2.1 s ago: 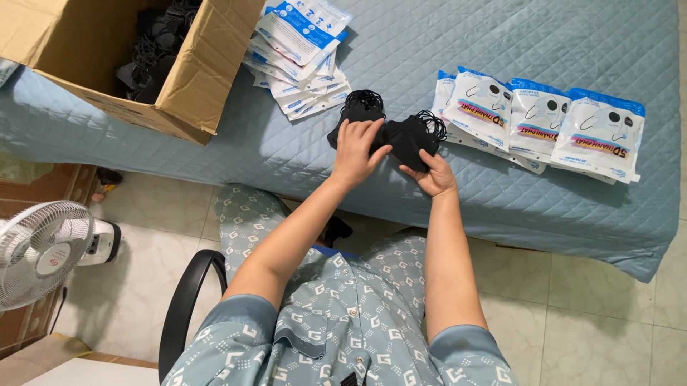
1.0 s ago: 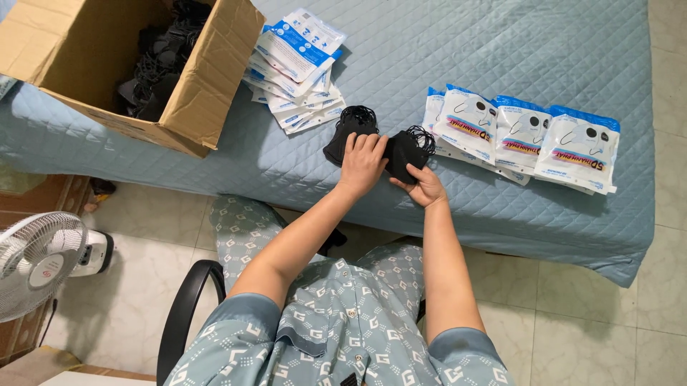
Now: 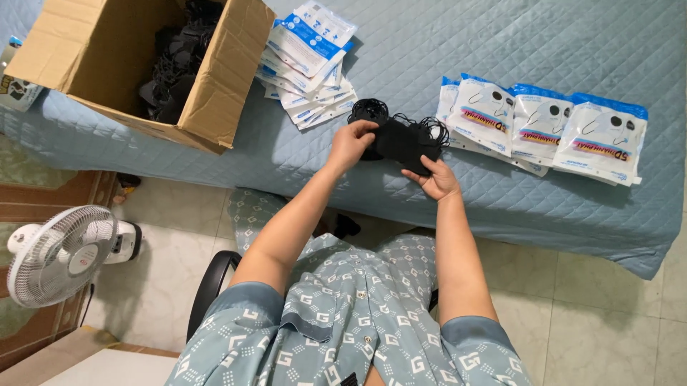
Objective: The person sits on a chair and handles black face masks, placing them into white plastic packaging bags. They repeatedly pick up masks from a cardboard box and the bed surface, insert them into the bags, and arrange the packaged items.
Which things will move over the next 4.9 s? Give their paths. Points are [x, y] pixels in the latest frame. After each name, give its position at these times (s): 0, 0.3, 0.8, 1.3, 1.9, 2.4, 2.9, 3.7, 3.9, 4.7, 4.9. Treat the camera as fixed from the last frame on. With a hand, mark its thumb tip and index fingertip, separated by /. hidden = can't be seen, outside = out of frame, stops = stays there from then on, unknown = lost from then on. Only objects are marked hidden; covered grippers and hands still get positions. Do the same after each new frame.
black face mask: [399, 140] [370, 95] [366, 128] [365, 125] [365, 125] [365, 125] [365, 125] [365, 125] [365, 125] hidden hidden
black face mask: hidden hidden hidden hidden hidden hidden hidden [411, 146] [411, 146] [373, 98] [367, 118]
left hand: [374, 136]/[379, 125] [341, 106]/[342, 94] [342, 139]/[343, 129] [359, 158]/[343, 114] [357, 163]/[346, 119] [376, 145]/[373, 124] [394, 151]/[392, 128] [390, 149]/[393, 140] [391, 145]/[392, 141] [346, 106]/[348, 98] [343, 125]/[346, 117]
right hand: [422, 156]/[417, 146] [425, 155]/[420, 145] [427, 154]/[421, 144] [426, 154]/[420, 144] [431, 151]/[419, 145] [441, 144]/[417, 144] [433, 148]/[415, 146] stops

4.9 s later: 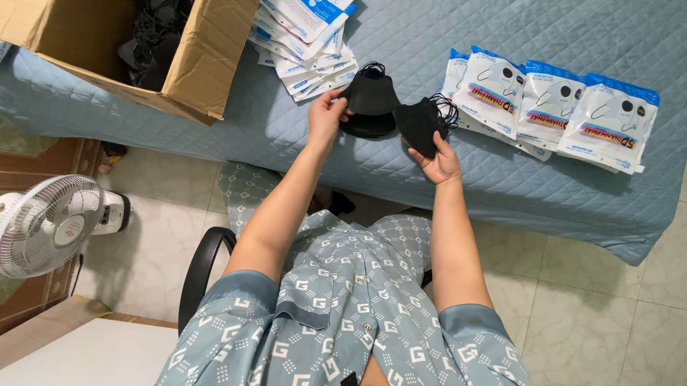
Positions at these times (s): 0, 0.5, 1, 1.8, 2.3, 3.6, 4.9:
black face mask: hidden hidden hidden hidden [416, 128] [374, 65] [367, 105]
left hand: [344, 99]/[346, 90] [340, 113]/[342, 102] [340, 110]/[337, 101] [345, 106]/[349, 99] [398, 131]/[397, 109] [343, 78]/[345, 69] [345, 113]/[346, 100]

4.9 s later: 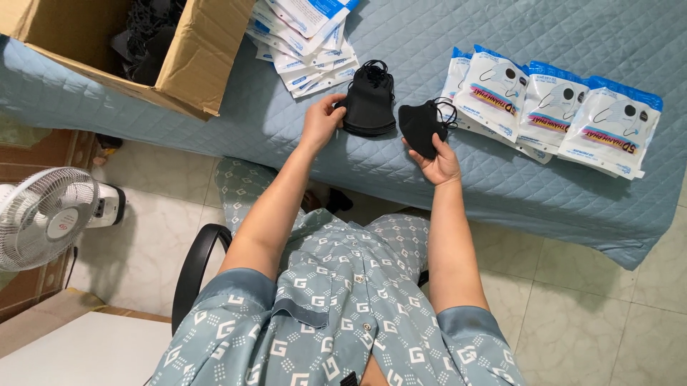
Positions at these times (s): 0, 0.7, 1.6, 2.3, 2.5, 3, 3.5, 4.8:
black face mask: hidden hidden [421, 131] [422, 131] [422, 131] [419, 130] [403, 117] [368, 101]
left hand: [344, 111]/[346, 98] [389, 115]/[387, 99] [399, 132]/[397, 111] [397, 132]/[401, 118] [398, 132]/[400, 113] [393, 136]/[396, 127] [378, 113]/[382, 104] [366, 110]/[365, 82]

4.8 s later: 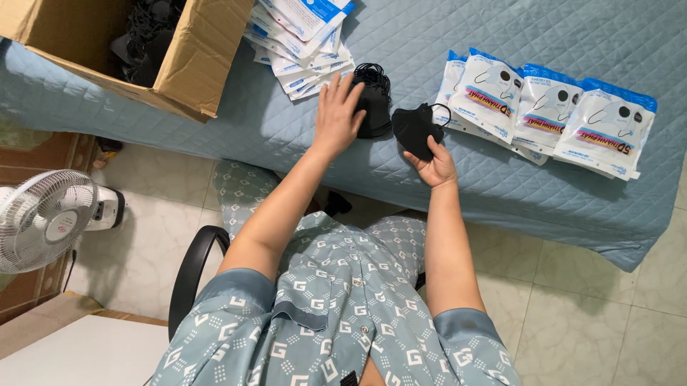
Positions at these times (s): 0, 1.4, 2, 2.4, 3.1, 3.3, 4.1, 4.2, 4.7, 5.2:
black face mask: hidden hidden hidden [416, 132] [413, 130] [409, 129] [381, 64] [370, 88] [363, 102] [364, 98]
left hand: [362, 111]/[362, 84] [385, 130]/[379, 101] [397, 132]/[399, 114] [395, 136]/[394, 115] [389, 129]/[392, 127] [385, 120]/[390, 117] [342, 65]/[346, 55] [339, 91]/[341, 84] [331, 113]/[333, 103] [348, 108]/[344, 94]
right hand: [429, 135]/[421, 128] [438, 128]/[416, 126] [430, 133]/[417, 128] [429, 134]/[415, 129] [429, 134]/[415, 127] [429, 134]/[415, 126] [428, 137]/[419, 127] [429, 137]/[422, 126] [445, 127]/[424, 122] [436, 133]/[422, 126]

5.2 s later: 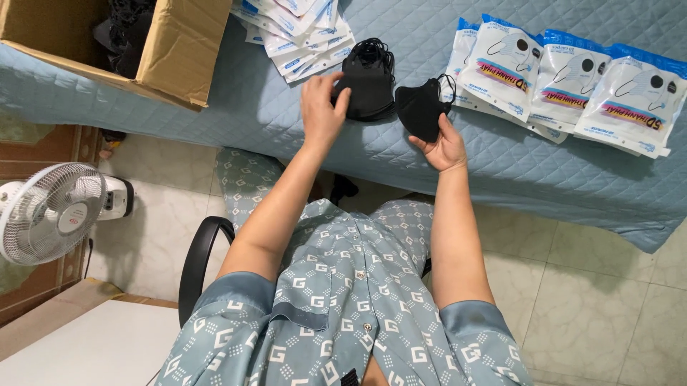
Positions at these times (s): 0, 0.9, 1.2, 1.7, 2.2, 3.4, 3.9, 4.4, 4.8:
bunch of black face masks: [420, 109] [419, 112] [416, 116] [415, 117] [415, 113] [414, 114] [410, 119] [389, 52] [369, 86]
black face mask: hidden [419, 112] [414, 114] [411, 114] [377, 41] [361, 79] [361, 79] hidden hidden
left hand: [347, 90]/[342, 74] [395, 115]/[397, 100] [394, 113]/[394, 103] [387, 105]/[392, 99] [342, 53]/[346, 40] [379, 98]/[376, 82] [396, 112]/[394, 103] [359, 56]/[361, 37] [345, 91]/[347, 75]
right hand: [443, 113]/[428, 106] [434, 119]/[426, 107] [434, 117]/[426, 104] [431, 120]/[425, 102] [432, 121]/[429, 97] [433, 120]/[427, 96] [429, 122]/[420, 98] [435, 116]/[421, 96] [438, 112]/[425, 92]

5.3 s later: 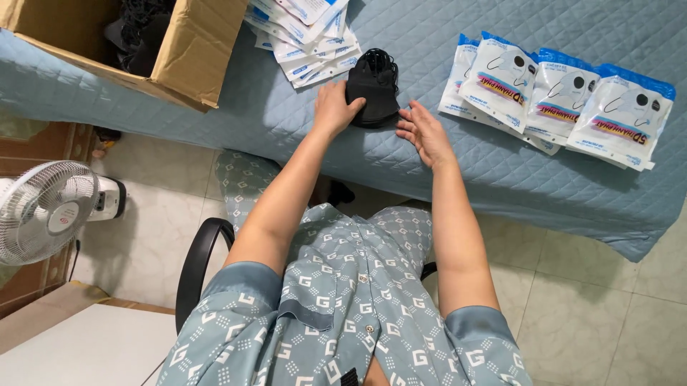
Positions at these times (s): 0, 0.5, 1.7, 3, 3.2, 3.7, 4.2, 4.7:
stack of black face masks: [372, 94] [363, 110] [322, 175] [225, 102] [195, 74] [181, 31] [176, 39] [191, 73]
white and blue packaging bag: [309, 6] [309, 6] [309, 6] [309, 6] [309, 6] outside outside [425, 41]
left hand: [364, 100]/[347, 84] [370, 118]/[353, 106] [345, 139]/[337, 84] [313, 106]/[305, 91] [304, 99]/[301, 87] stops
right hand: [414, 110]/[411, 101] [384, 117]/[395, 98] [369, 150]/[370, 145] [348, 87]/[349, 74] [328, 54]/[323, 46] [300, 25]/[302, 13] [351, 5]/outside [473, 11]/[457, 21]

